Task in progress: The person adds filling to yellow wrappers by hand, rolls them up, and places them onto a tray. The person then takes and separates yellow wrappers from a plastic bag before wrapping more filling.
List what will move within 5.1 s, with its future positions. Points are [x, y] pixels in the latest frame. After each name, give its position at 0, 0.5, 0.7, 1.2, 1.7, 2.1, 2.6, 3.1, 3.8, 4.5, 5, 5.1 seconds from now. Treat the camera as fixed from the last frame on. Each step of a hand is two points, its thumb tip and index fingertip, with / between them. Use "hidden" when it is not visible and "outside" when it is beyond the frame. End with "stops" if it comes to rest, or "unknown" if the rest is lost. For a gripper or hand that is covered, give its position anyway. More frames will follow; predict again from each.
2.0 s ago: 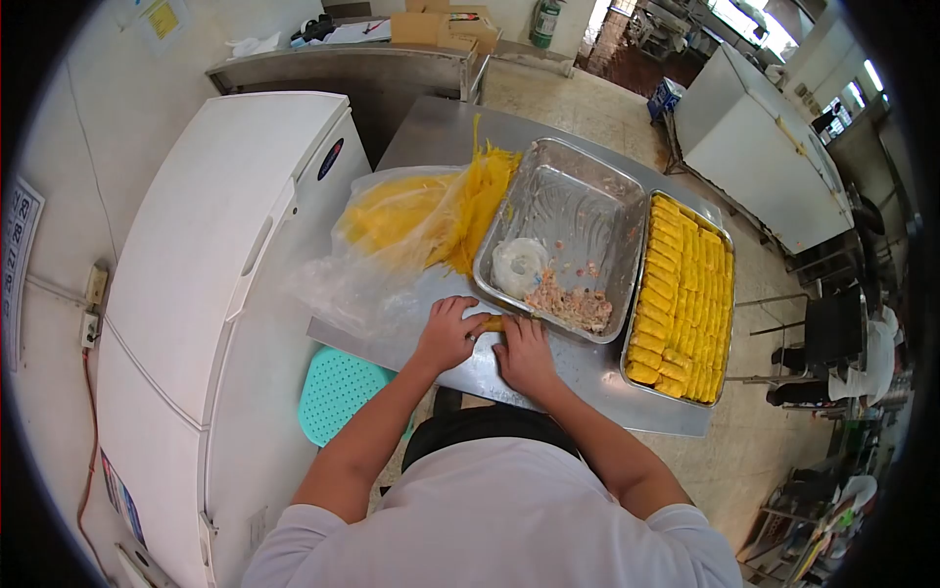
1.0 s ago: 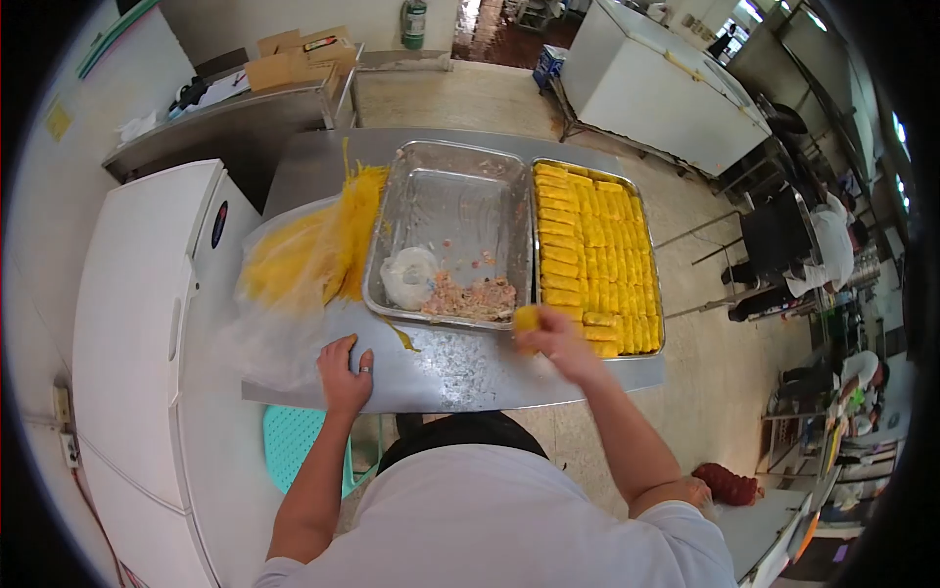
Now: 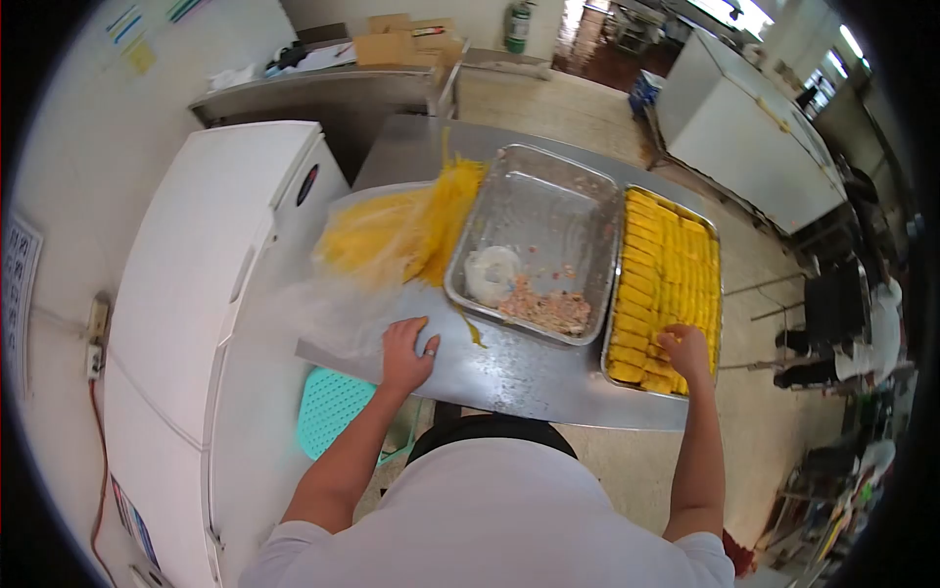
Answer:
clear plastic bag of yellow wrappers: [367, 257] [374, 261] [378, 262] [369, 264] [369, 274] [375, 284] [382, 237] [354, 231] [369, 212] [380, 211] [371, 217] [369, 216]
left hand: [435, 341]/[424, 320] [351, 334]/[339, 319] [379, 334]/[362, 317] [323, 338]/[316, 321] [278, 294]/[275, 275] [299, 309]/[289, 291] [377, 250]/[358, 240] [387, 239]/[392, 223] [368, 181]/[372, 170] [375, 177]/[380, 167] [375, 181]/[387, 171] [370, 184]/[388, 175]
right hand: [666, 337]/[670, 330] [573, 331]/[574, 320] [427, 376]/[429, 332] [384, 332]/[394, 327] [374, 311]/[384, 301] [389, 239]/[397, 236] [383, 207]/[390, 204] [345, 192]/[352, 189] [357, 188]/[365, 186] [390, 163]/[397, 163] [384, 176]/[389, 173] [382, 199]/[385, 192]

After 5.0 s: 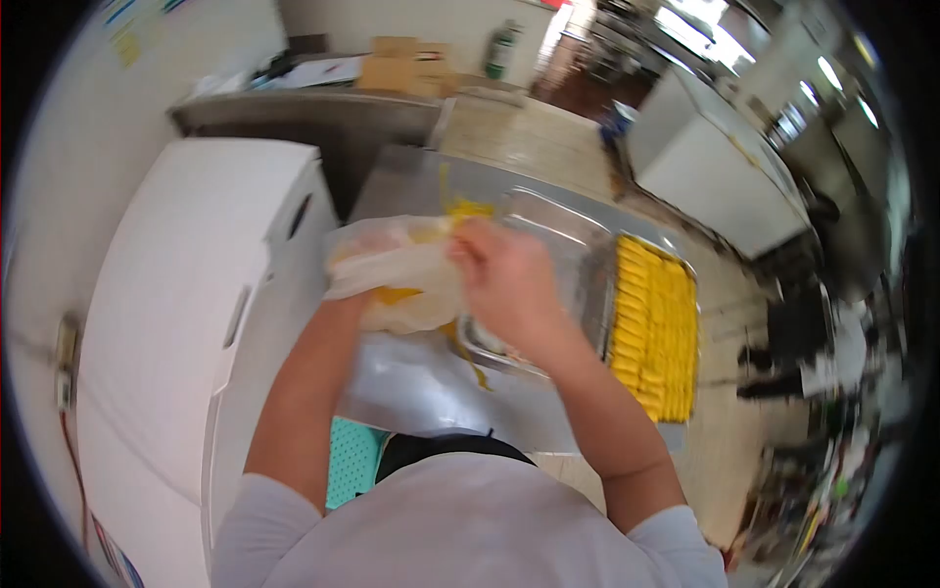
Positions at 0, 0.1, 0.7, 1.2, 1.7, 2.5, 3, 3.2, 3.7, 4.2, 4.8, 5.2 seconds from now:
clear plastic bag of yellow wrappers: [397, 269] [393, 267] [404, 277] [397, 270] [404, 265] [403, 310] [409, 307] [406, 314] [416, 349] stops
stack of yellow wrappers: hidden hidden hidden [406, 290] [400, 281] [390, 370] [365, 390] [326, 378] [291, 412] [491, 586] outside outside
left hand: [400, 229]/[408, 217] [397, 234]/[411, 223] [434, 263]/[430, 246] [421, 259]/[417, 254] [417, 255]/[429, 240] [400, 402]/[406, 385] [347, 414]/[344, 399] [300, 402]/[301, 385] [288, 418]/[289, 397] outside/[499, 581] outside outside
right hand: [457, 249]/[461, 245] [450, 271]/[453, 263] [446, 338]/[444, 330] [455, 256]/[461, 253] [469, 221]/[479, 223] [479, 334]/[483, 337] [476, 355]/[479, 359] [475, 332]/[477, 338] [475, 414]/[490, 390] outside/[602, 557] outside outside

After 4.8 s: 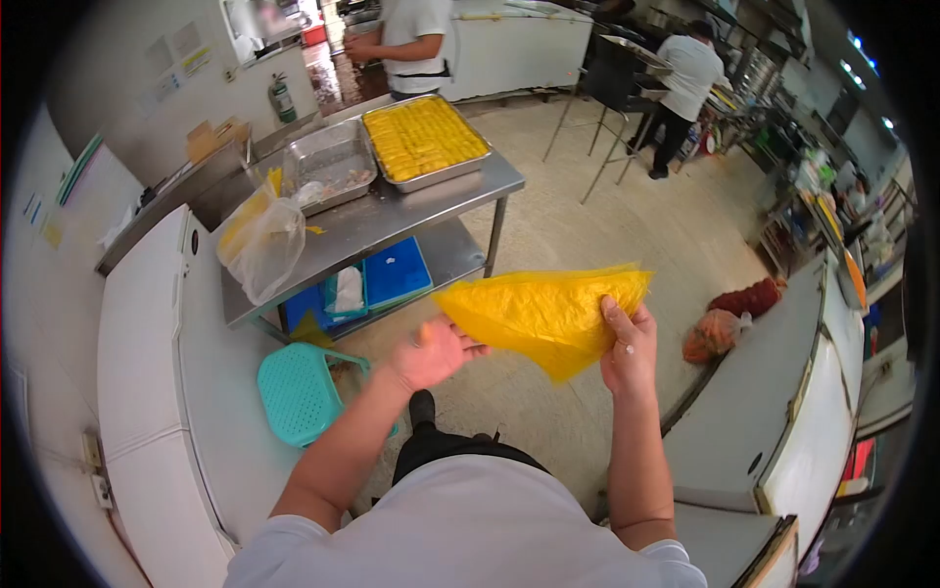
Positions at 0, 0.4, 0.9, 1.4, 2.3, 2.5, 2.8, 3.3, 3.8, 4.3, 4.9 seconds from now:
stack of yellow wrappers: [546, 316] [567, 352] [588, 382] [613, 384] [635, 368] [634, 382] [634, 380] [633, 374] [614, 393] [620, 418] [637, 426]
torn yellow wrapper strips: hidden hidden hidden hidden [705, 378] [678, 392] [675, 388] [773, 397] [742, 396] [655, 422] [672, 431]
left hand: [439, 333]/[482, 310] [542, 328]/[549, 313] [588, 369]/[595, 364] [605, 377]/[614, 372] [612, 368]/[625, 366] [619, 380]/[636, 377] [614, 382]/[628, 380] [605, 378]/[630, 368] [611, 393]/[619, 379] [603, 413]/[627, 400] [607, 420]/[618, 415]
right hand: [608, 298]/[604, 289] [616, 388]/[615, 373] [616, 368]/[623, 354] [637, 382]/[641, 378] [694, 381]/[695, 369] [663, 391]/[663, 377] [667, 386]/[669, 379] [781, 387]/[777, 386] [728, 394]/[730, 386] [644, 424]/[646, 411] [664, 430]/[668, 417]

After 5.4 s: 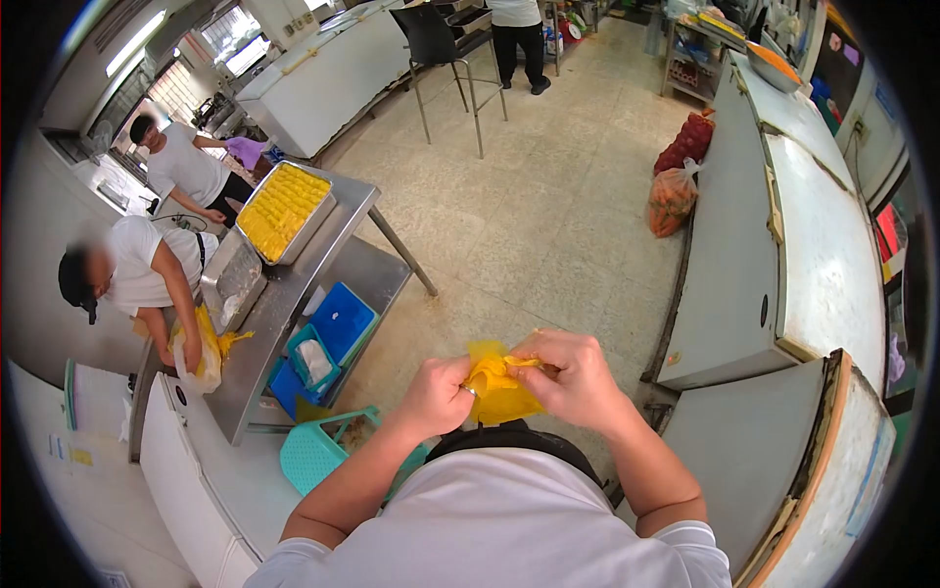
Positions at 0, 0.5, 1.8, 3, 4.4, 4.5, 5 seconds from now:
stack of yellow wrappers: [496, 385] [427, 370] [397, 373] [326, 380] [379, 387] [385, 388] [399, 386]
torn yellow wrapper strips: [529, 363] [460, 324] [422, 370] [571, 217] [397, 371] [397, 369] [422, 356]
left hand: [474, 382]/[487, 371] [402, 366]/[415, 341] [389, 381]/[400, 353] [301, 384]/[306, 374] [373, 384]/[381, 366] [379, 383]/[387, 369] [384, 385]/[397, 362]
right hand: [524, 369]/[516, 359] [457, 323]/[457, 323] [416, 376]/[395, 357] [563, 201]/[556, 206] [384, 382]/[373, 367] [387, 381]/[375, 366] [408, 375]/[397, 364]

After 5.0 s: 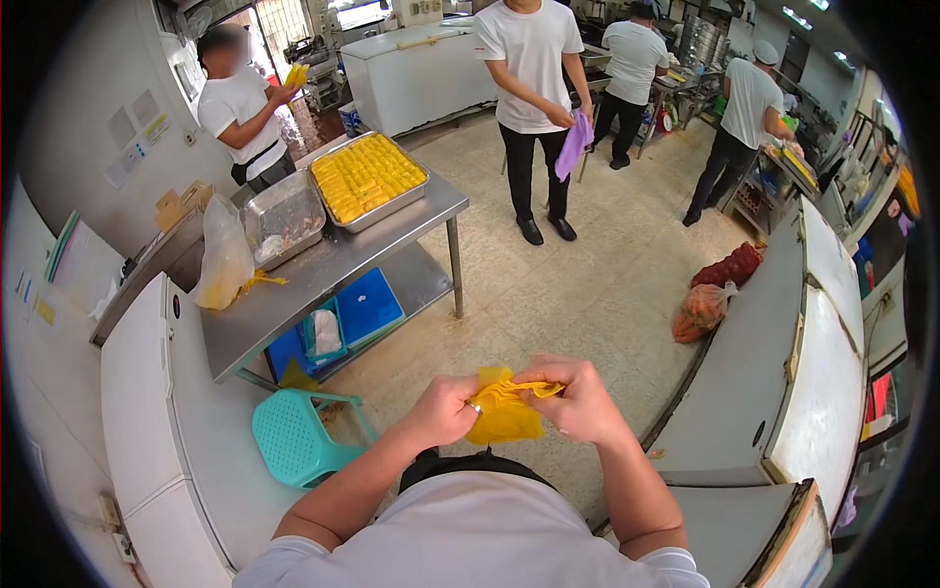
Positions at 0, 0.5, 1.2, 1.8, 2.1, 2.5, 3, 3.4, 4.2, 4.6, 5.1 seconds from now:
stack of yellow wrappers: [502, 407] [485, 417] [375, 422] [276, 439] [266, 437] [270, 426] [279, 422] [282, 421] [261, 396] [281, 410] [284, 412]
torn yellow wrapper strips: [543, 388] [525, 397] [399, 389] [281, 408] [271, 411] [281, 407] [291, 414] [288, 412] [491, 274] [344, 317] [319, 386]
left hand: [479, 400]/[503, 384] [465, 411]/[491, 388] [363, 414]/[370, 399] [272, 431]/[272, 420] [263, 433]/[264, 420] [267, 422]/[269, 409] [279, 419]/[283, 406] [283, 417]/[288, 405] [241, 404]/[239, 389] [260, 401]/[262, 389] [272, 408]/[271, 396]
right hand: [522, 401]/[515, 388] [507, 408]/[499, 394] [378, 401]/[384, 394] [274, 423]/[267, 411] [267, 423]/[257, 414] [278, 416]/[266, 402] [291, 415]/[274, 401] [289, 408]/[273, 398] [486, 246]/[476, 246] [324, 323]/[324, 315] [311, 381]/[306, 383]

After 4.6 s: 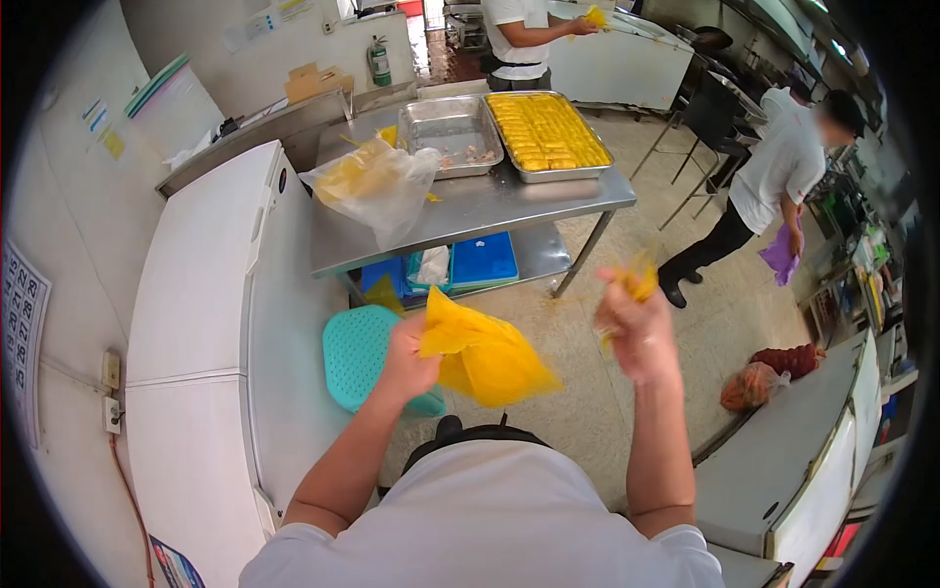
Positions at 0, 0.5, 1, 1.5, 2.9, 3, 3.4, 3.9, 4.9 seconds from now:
stack of yellow wrappers: [482, 353] [492, 357] [467, 358] [485, 363] [460, 349] [470, 350] [492, 374] [493, 386] [468, 339]
torn yellow wrapper strips: [633, 287] [555, 342] [733, 299] [603, 327] [717, 302] [687, 305] [552, 367] [536, 383] [709, 300]
left hand: [454, 334]/[463, 321] [476, 347]/[482, 334] [434, 340]/[438, 326] [487, 367]/[487, 350] [455, 350]/[453, 337] [469, 354]/[469, 341] [501, 374]/[503, 359] [493, 384]/[486, 373] [417, 329]/[415, 311]
right hand: [610, 283]/[601, 273] [544, 334]/[539, 334] [733, 292]/[729, 295] [558, 344]/[557, 329] [689, 284]/[681, 286] [658, 296]/[654, 289] [525, 375]/[519, 357] [517, 383]/[513, 362] [714, 274]/[709, 272]

